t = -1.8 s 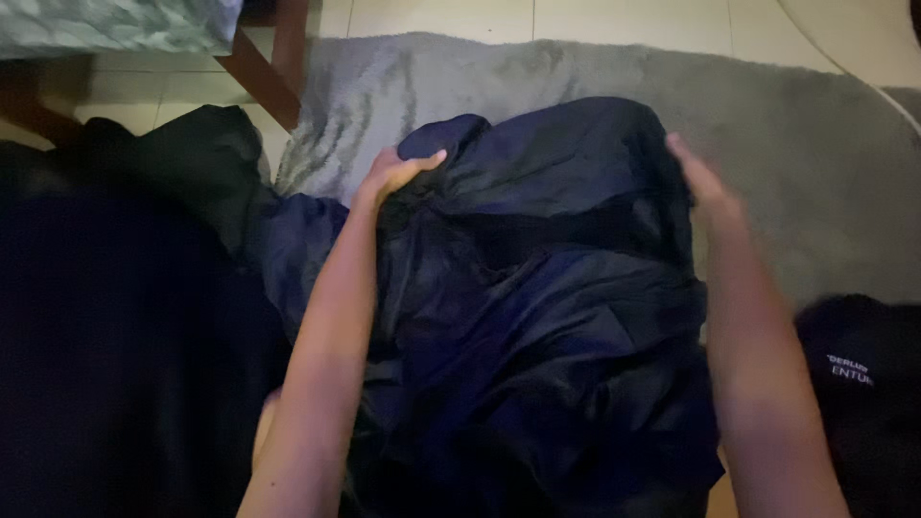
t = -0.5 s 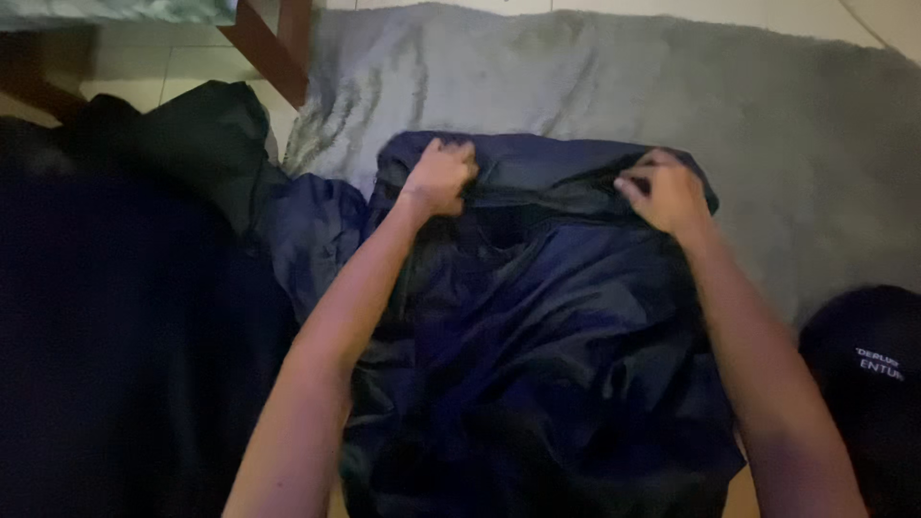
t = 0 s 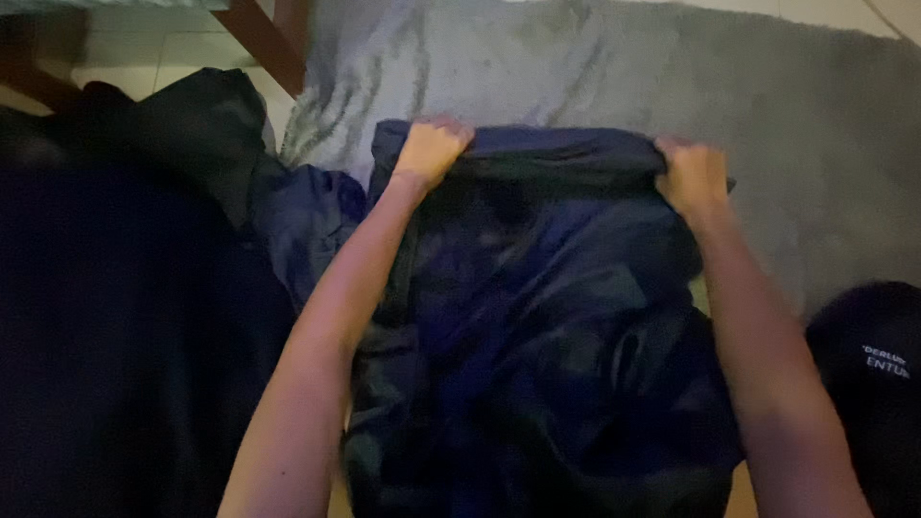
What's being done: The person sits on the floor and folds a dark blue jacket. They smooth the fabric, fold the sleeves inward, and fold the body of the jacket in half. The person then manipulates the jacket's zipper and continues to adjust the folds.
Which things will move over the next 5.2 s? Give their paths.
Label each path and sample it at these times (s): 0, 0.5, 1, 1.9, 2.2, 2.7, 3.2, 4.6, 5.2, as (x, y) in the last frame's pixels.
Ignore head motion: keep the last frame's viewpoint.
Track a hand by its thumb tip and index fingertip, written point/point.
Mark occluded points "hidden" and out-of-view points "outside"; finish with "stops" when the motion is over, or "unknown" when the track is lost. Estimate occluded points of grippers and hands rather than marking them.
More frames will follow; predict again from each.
dark blue jacket: (544, 314) (553, 317) (544, 320) (534, 316) (537, 322) (543, 326) (538, 328) (534, 326) (528, 325)
left hand: (461, 140)/(464, 140) (481, 215)/(493, 188) (499, 245)/(489, 214) (399, 196)/(378, 177) (416, 176)/(404, 181) (487, 186)/(479, 168) (523, 210)/(554, 159) (429, 163)/(413, 158) (408, 164)/(402, 167)
right hand: (657, 169)/(660, 153) (621, 231)/(613, 211) (527, 243)/(530, 225) (587, 220)/(593, 153) (590, 230)/(578, 210) (600, 202)/(609, 200) (679, 223)/(680, 226) (726, 157)/(717, 175) (665, 192)/(682, 202)

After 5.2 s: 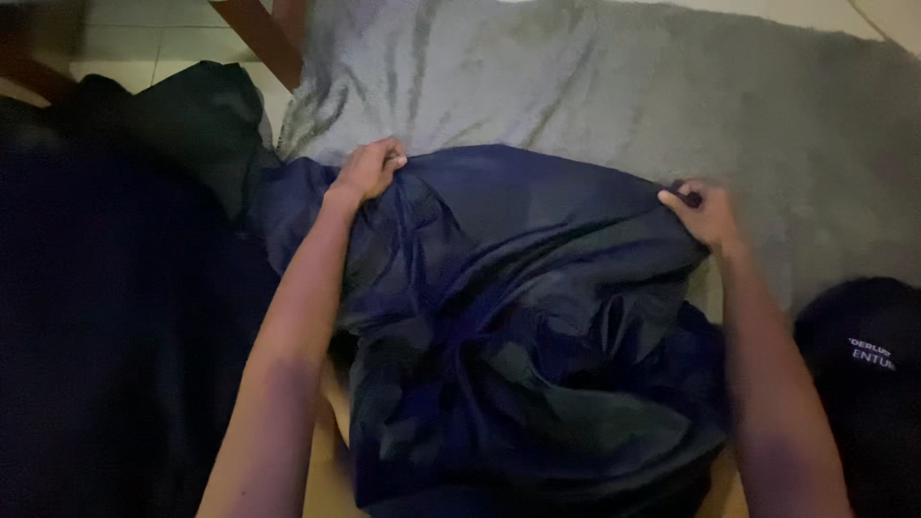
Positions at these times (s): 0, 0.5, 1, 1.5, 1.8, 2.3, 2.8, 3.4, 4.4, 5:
dark blue jacket: (525, 319) (525, 326) (538, 321) (555, 270) (554, 275) (553, 279) (556, 273) (554, 244) (541, 216) (520, 215)
left hand: (407, 159)/(402, 162) (414, 161)/(391, 191) (437, 183)/(427, 173) (437, 78)/(416, 63) (448, 155)/(426, 108) (441, 229)/(434, 182) (473, 212)/(451, 153) (474, 180)/(449, 118) (467, 160)/(445, 100) (457, 162)/(440, 122)
right hand: (660, 189)/(678, 199) (655, 189)/(653, 199) (665, 201)/(685, 189) (680, 114)/(703, 82) (613, 164)/(627, 127) (659, 229)/(659, 192) (620, 220)/(657, 162) (623, 178)/(650, 123) (624, 148)/(630, 137) (560, 185)/(588, 137)

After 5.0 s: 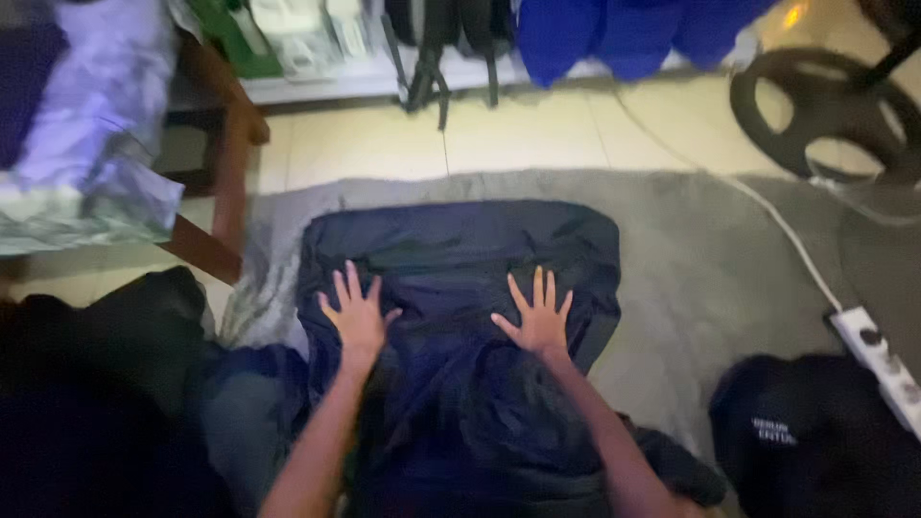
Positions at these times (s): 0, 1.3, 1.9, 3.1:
dark blue jacket: (463, 353) (490, 350) stops
left hand: (399, 313)/(378, 281) (434, 383)/(397, 334) (437, 357)/(397, 332) (408, 360)/(410, 321)
right hand: (493, 319)/(509, 276) (526, 355)/(527, 312) (538, 342)/(552, 301) (508, 397)/(502, 352)

